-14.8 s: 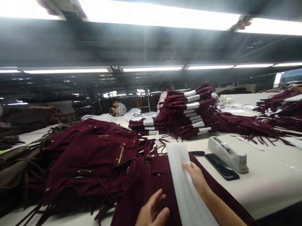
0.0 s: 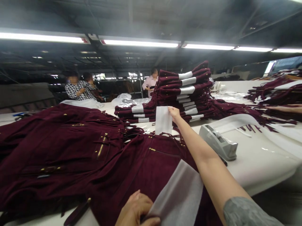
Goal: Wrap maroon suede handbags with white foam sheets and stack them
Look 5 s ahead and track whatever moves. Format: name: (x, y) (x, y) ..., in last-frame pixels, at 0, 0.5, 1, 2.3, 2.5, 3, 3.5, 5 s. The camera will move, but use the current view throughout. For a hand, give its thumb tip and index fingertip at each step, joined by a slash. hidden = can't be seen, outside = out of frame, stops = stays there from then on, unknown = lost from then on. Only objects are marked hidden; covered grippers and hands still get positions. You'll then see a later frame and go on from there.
maroon suede handbag: (144, 176) (156, 188) (156, 188) (160, 194) (158, 193) (159, 191) (163, 184) (157, 187)
white foam sheet: (177, 198) (156, 206) (155, 188) (166, 198) (166, 199) (166, 197) (163, 192) (167, 197)
left hand: (160, 219)/(153, 224) (160, 183)/(153, 183) (158, 165)/(156, 166) (105, 197)/(101, 183) (103, 204)/(101, 192) (156, 141)/(156, 140) (156, 137)/(154, 137) unknown
right hand: (167, 107)/(166, 109) (177, 125)/(177, 127) unknown

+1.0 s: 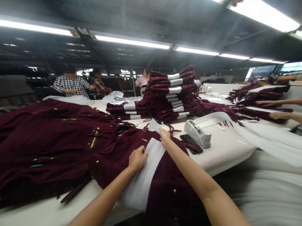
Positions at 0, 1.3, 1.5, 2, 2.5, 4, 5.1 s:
maroon suede handbag: (144, 169) (146, 173) (145, 174) (146, 173) (151, 169) (145, 171) (143, 164)
white foam sheet: (143, 173) (152, 180) (152, 181) (152, 179) (150, 176) (153, 179) (147, 165)
left hand: (146, 154)/(144, 155) (99, 176)/(94, 167) (97, 182)/(94, 175) (146, 134)/(146, 133) (146, 132)/(144, 132) unknown

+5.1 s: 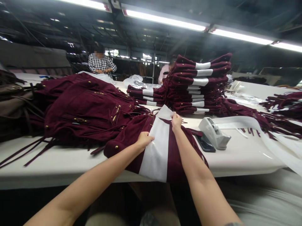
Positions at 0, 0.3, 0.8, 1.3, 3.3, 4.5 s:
maroon suede handbag: (153, 146) (154, 141) (154, 140) (154, 144) (156, 142) (158, 141)
white foam sheet: (157, 148) (156, 143) (157, 142) (151, 205) stops
left hand: (156, 135)/(154, 138) (157, 128)/(155, 129) (149, 134)/(148, 135) (135, 153)/(135, 146) unknown
right hand: (174, 111)/(170, 116) (165, 116)/(163, 122) (159, 137)/(159, 132) (180, 172)/(177, 159) (190, 176)/(185, 177) (192, 172)/(196, 171)

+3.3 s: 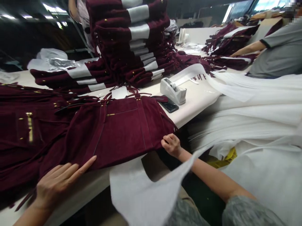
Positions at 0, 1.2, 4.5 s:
maroon suede handbag: (120, 132) (116, 132) (126, 123)
white foam sheet: (142, 195) (142, 195) (139, 152)
right hand: (164, 142)/(160, 145) (162, 141)/(166, 136) (144, 153)/(133, 149)

